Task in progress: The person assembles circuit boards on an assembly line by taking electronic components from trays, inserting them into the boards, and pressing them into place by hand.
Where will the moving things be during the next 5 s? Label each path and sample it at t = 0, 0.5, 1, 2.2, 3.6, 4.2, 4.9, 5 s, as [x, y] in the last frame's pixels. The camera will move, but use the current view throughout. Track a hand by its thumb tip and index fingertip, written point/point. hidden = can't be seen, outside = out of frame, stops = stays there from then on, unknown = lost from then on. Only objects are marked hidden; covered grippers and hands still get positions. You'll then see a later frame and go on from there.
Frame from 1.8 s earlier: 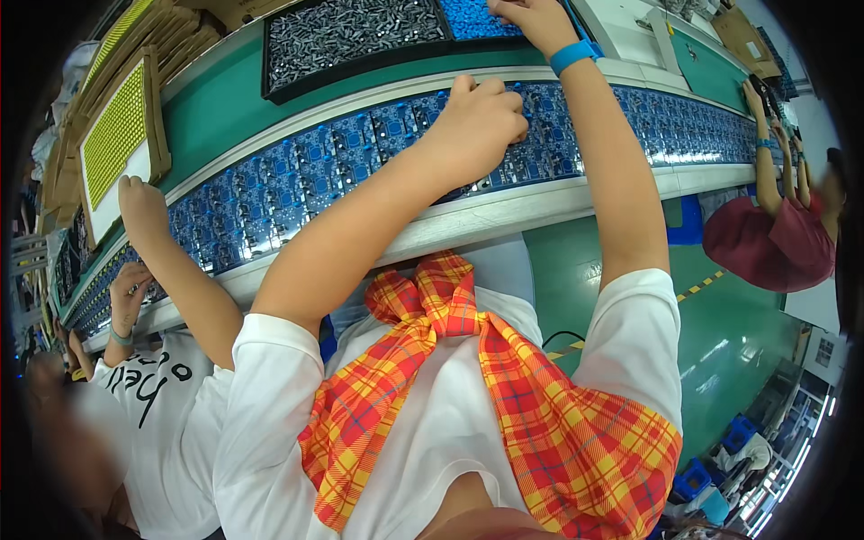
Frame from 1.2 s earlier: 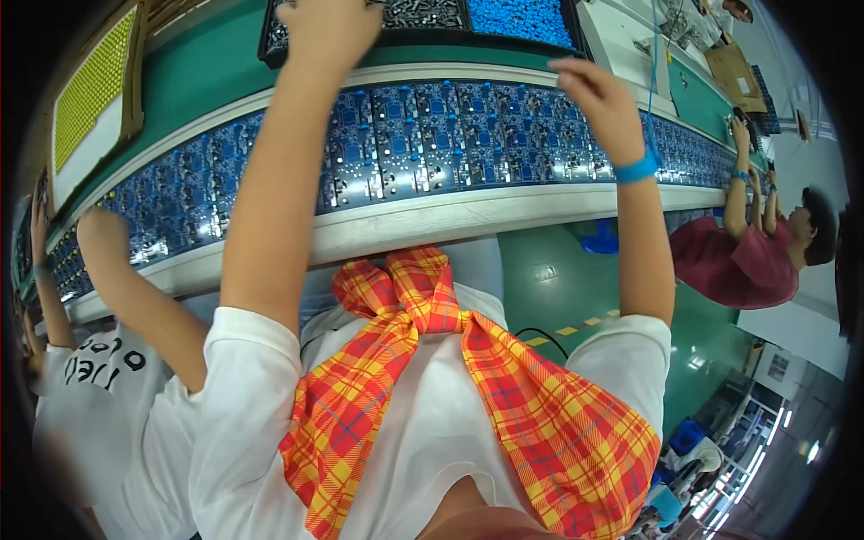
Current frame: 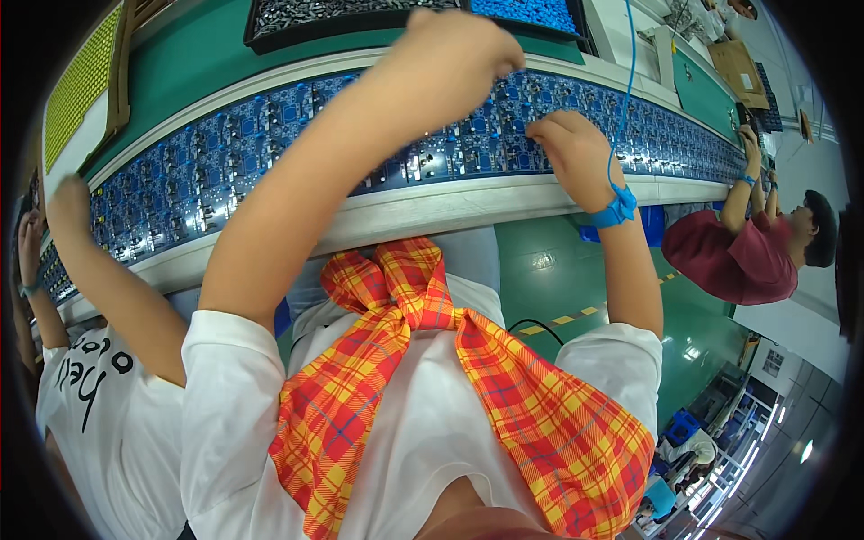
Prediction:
small black capacitor: hidden hidden hidden hidden hidden [529, 25] [549, 52] [550, 56]
left hand: [491, 56]/[504, 57] [523, 129]/[533, 126] [510, 163]/[514, 159] [504, 156]/[516, 157] outside [529, 23]/[525, 18] [540, 40]/[547, 36] [542, 49]/[548, 44]
right hand: [542, 139]/[533, 131] [562, 20]/[561, 14] outside outside [567, 79]/[563, 71] [561, 72]/[555, 67] [557, 72]/[549, 70] [556, 75]/[547, 71]

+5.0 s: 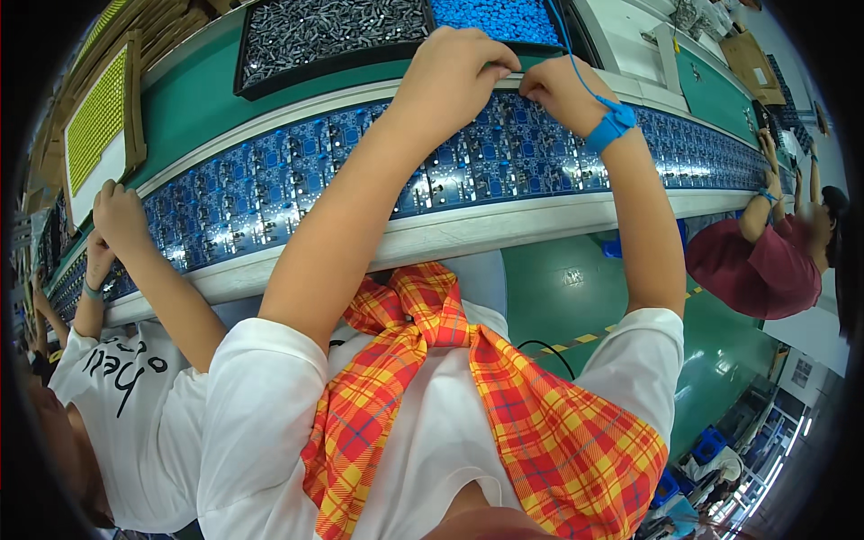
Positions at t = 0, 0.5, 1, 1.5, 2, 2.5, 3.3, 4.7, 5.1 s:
left hand: [505, 67]/[512, 60] [513, 90]/[517, 81] [506, 111]/[532, 110] [504, 111]/[526, 122] [483, 46]/[491, 42] [345, 32]/[342, 25] [508, 76]/[510, 73] [512, 144]/[517, 147] [509, 142]/[517, 148]
right hand: [533, 90]/[525, 87] [476, 28]/[479, 17] [477, 10]/[473, 8] [493, 2]/[484, 4] [521, 25]/[514, 20] [549, 129]/[544, 119] [546, 121]/[540, 115] [481, 19]/[484, 19] outside/[503, 3]

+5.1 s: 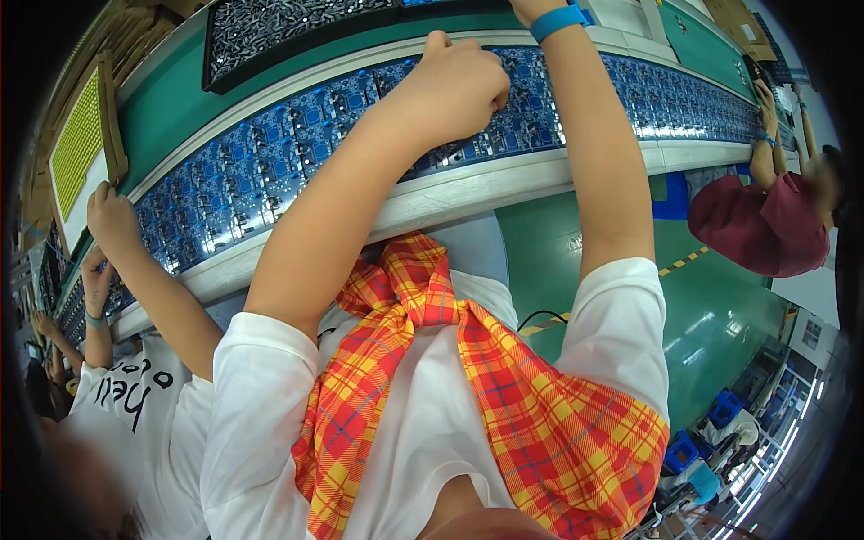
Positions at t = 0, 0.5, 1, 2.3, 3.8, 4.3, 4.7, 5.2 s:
small black capacitor: hidden hidden hidden hidden [501, 64] [504, 75] [510, 109] hidden
left hand: [482, 100]/[492, 106] [476, 97]/[491, 103] [479, 99]/[492, 107] outside [485, 59]/[488, 49] [499, 68]/[497, 66] [502, 103]/[503, 99] [487, 144]/[493, 137]
right hand: outside outside outside [529, 78]/[522, 67] [525, 107]/[514, 99] outside outside outside

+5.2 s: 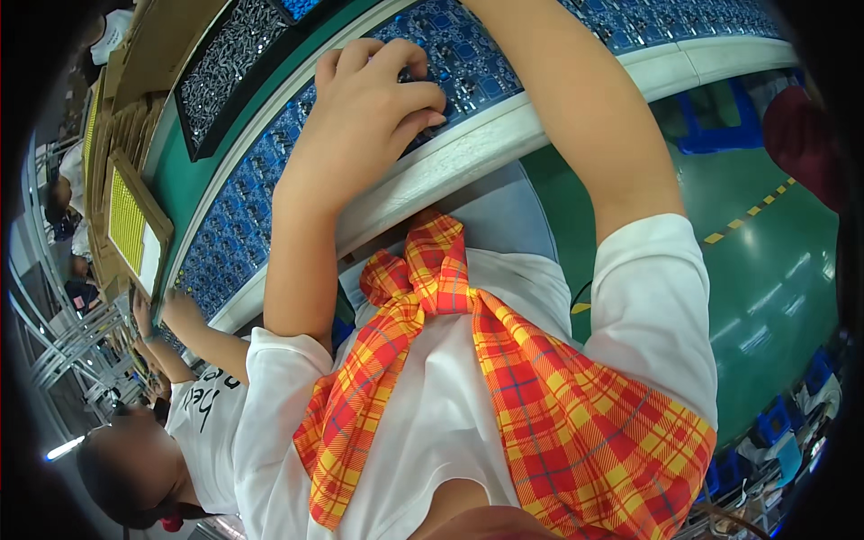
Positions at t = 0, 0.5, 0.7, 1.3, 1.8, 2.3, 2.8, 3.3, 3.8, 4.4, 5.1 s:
left hand: [427, 117]/[429, 107] [414, 123]/[415, 115] [414, 125]/[415, 117] [430, 146]/[430, 130] [231, 80]/[217, 76] [240, 81]/[242, 74] [243, 73]/[247, 77] [229, 71]/[230, 63] [227, 69]/[233, 59] [228, 76]/[235, 63] [246, 64]/[255, 53]

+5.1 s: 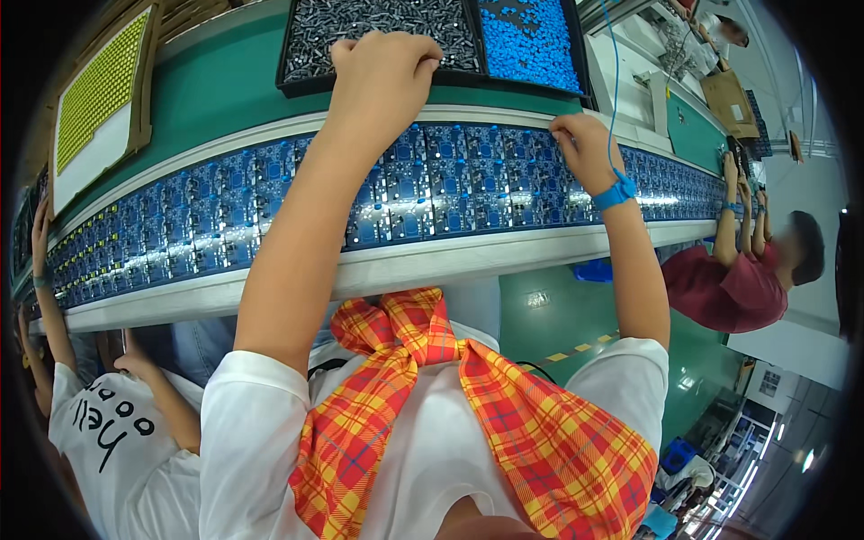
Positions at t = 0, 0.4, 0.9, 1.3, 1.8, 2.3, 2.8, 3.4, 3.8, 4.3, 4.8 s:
small black capacitor: hidden hidden [438, 59] [493, 107] [527, 144] hidden hidden hidden hidden hidden hidden
left hand: [427, 60]/[434, 58] [421, 50]/[427, 44] [429, 60]/[437, 57] [487, 104]/[488, 96] [523, 141]/[528, 135] [525, 144]/[529, 145] [528, 149]/[533, 148] [385, 38]/[370, 32] [430, 17]/[429, 11] [531, 131]/[533, 123] [523, 140]/[527, 131]
right hand: [557, 132]/[554, 128] [560, 130]/[558, 126] [559, 135]/[554, 126] [509, 57]/[511, 51] [516, 35]/[510, 33] [529, 36]/[523, 30] [551, 35]/[546, 30] [562, 158]/[557, 147] [561, 155]/[558, 148] [559, 156]/[555, 149] [553, 159]/[552, 151]

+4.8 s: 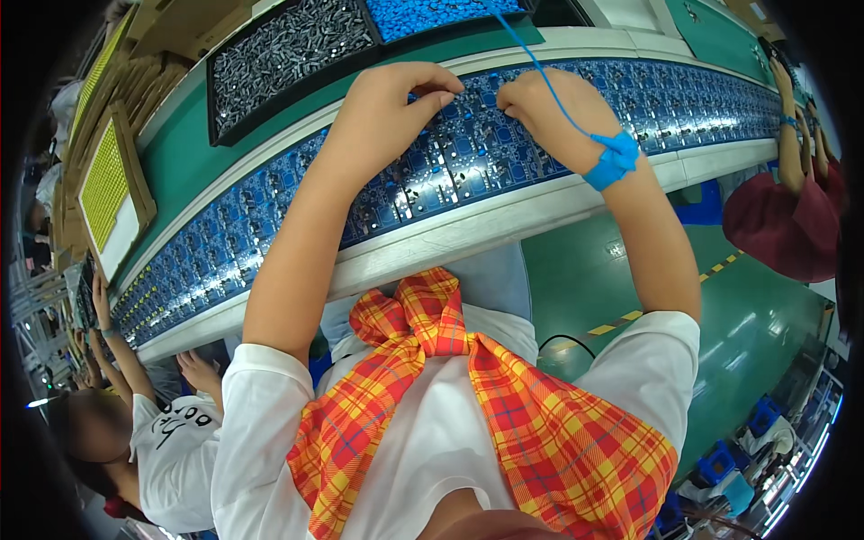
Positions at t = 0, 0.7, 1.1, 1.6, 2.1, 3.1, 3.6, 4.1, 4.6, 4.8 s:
small blue component: hidden hidden hidden hidden hidden hidden hidden hidden [526, 44] [528, 64]
left hand: [449, 97]/[455, 85] [478, 135]/[485, 136] [477, 139]/[493, 139] [292, 60]/[280, 56] [320, 36]/[320, 33] [484, 135]/[494, 128] [489, 169]/[496, 173] [485, 169]/[495, 175] [275, 47]/[271, 39] [286, 62]/[281, 56]
right hand: [513, 104]/[511, 95] [406, 7]/[418, 7] outside [533, 136]/[522, 129] [542, 134]/[529, 130] [439, 1]/outside outside outside [551, 48]/[540, 38] [536, 67]/[527, 58]

